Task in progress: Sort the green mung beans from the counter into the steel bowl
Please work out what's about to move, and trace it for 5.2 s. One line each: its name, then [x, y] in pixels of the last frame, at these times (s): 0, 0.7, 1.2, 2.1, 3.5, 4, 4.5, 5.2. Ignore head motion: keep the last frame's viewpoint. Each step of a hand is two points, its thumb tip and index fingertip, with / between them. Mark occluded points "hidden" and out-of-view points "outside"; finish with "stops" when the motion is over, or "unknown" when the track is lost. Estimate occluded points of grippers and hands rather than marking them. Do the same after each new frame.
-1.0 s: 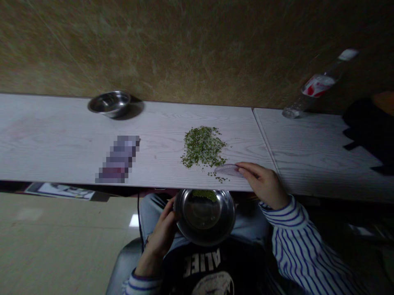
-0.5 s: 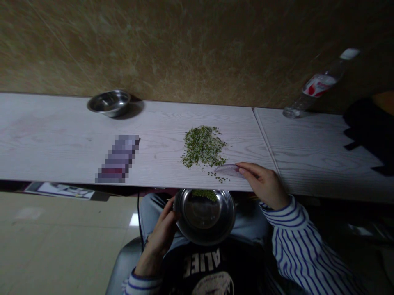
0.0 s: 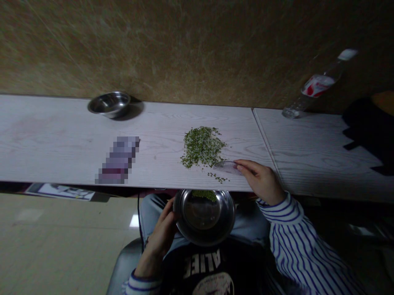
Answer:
clear plastic protractor: [227, 167] [220, 175] [234, 175] [213, 173] [240, 173] [240, 167] [240, 160] [227, 168]
right hand: [238, 166]/[231, 162] [231, 170]/[224, 170] [246, 179]/[240, 173] [223, 172]/[216, 167] [244, 172]/[243, 163] [243, 167]/[243, 163] [248, 160]/[246, 155] [232, 168]/[230, 163]

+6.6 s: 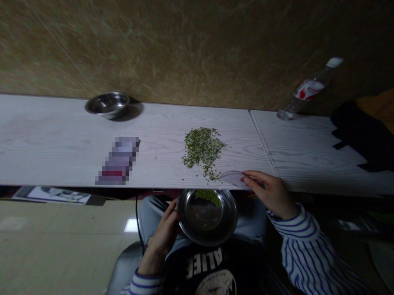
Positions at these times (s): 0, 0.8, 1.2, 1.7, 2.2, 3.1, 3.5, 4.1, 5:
clear plastic protractor: [234, 178] [232, 179] [232, 180] [230, 180] [230, 177] [227, 176] [229, 170] [227, 174] [224, 177]
right hand: [244, 178]/[239, 174] [242, 179]/[236, 175] [242, 180]/[236, 175] [240, 180]/[234, 176] [240, 178]/[234, 173] [235, 176]/[230, 172] [237, 169]/[232, 166] [235, 174]/[230, 169] [234, 176]/[229, 172]

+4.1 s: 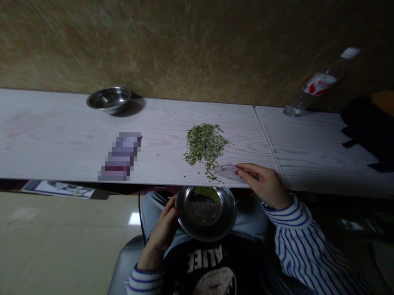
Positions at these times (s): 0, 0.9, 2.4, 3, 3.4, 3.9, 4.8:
clear plastic protractor: [230, 172] [227, 175] [227, 175] [225, 171] [227, 169] [224, 167] [220, 172]
right hand: [238, 172]/[233, 167] [237, 174]/[232, 170] [237, 174]/[232, 170] [235, 170]/[229, 166] [236, 167]/[230, 163] [232, 166]/[227, 162] [229, 170]/[223, 166]

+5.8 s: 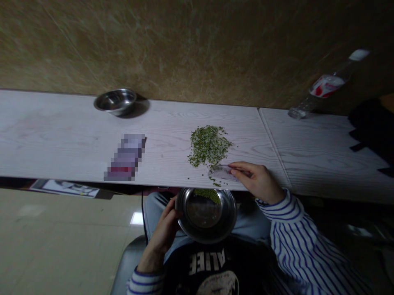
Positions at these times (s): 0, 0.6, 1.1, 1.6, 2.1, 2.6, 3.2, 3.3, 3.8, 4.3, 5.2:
steel bowl with mung beans: [206, 214] [204, 214] [204, 214] [201, 214] [204, 214] [212, 216] stops
clear plastic protractor: [222, 172] [214, 173] [208, 173] [195, 174] [205, 178] [223, 174] [230, 180] [235, 178] [245, 171] [243, 173] [241, 175]
left hand: [183, 211]/[183, 195] [181, 211]/[182, 194] [179, 212]/[181, 194] [177, 212]/[178, 194] [179, 213]/[181, 194] [187, 212]/[189, 195] [190, 212]/[191, 195] stops
right hand: [231, 170]/[225, 166] [223, 170]/[217, 166] [217, 170]/[210, 166] [203, 168]/[194, 167] [215, 173]/[206, 171] [233, 173]/[228, 168] [240, 180]/[234, 175] [246, 178]/[240, 173] [255, 171]/[251, 165] [252, 172]/[249, 167] [252, 176]/[247, 171]

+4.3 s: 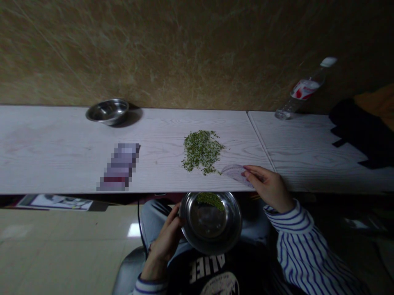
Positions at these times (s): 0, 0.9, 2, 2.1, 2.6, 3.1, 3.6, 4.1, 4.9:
right hand: [244, 173]/[241, 167] [244, 176]/[239, 172] [237, 175]/[232, 170] [239, 173]/[234, 168] [242, 170]/[238, 166] [242, 174]/[237, 169] stops

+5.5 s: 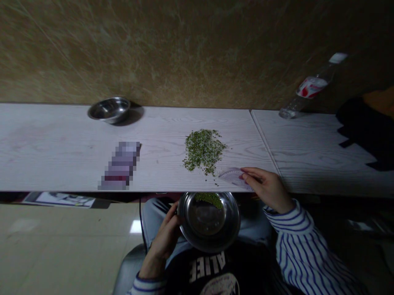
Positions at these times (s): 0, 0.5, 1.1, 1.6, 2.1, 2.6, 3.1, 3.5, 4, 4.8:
clear plastic protractor: [233, 176] [232, 175] [229, 178] [231, 173] [228, 176] [229, 178] [227, 175] [222, 178] [225, 175] [231, 167]
right hand: [242, 176]/[238, 172] [240, 174]/[237, 170] [238, 177]/[233, 173] [239, 173]/[235, 169] [237, 175]/[233, 171] [236, 177]/[233, 173] [234, 174]/[231, 170] [232, 177]/[227, 173] [231, 174]/[228, 170] [237, 166]/[235, 162]

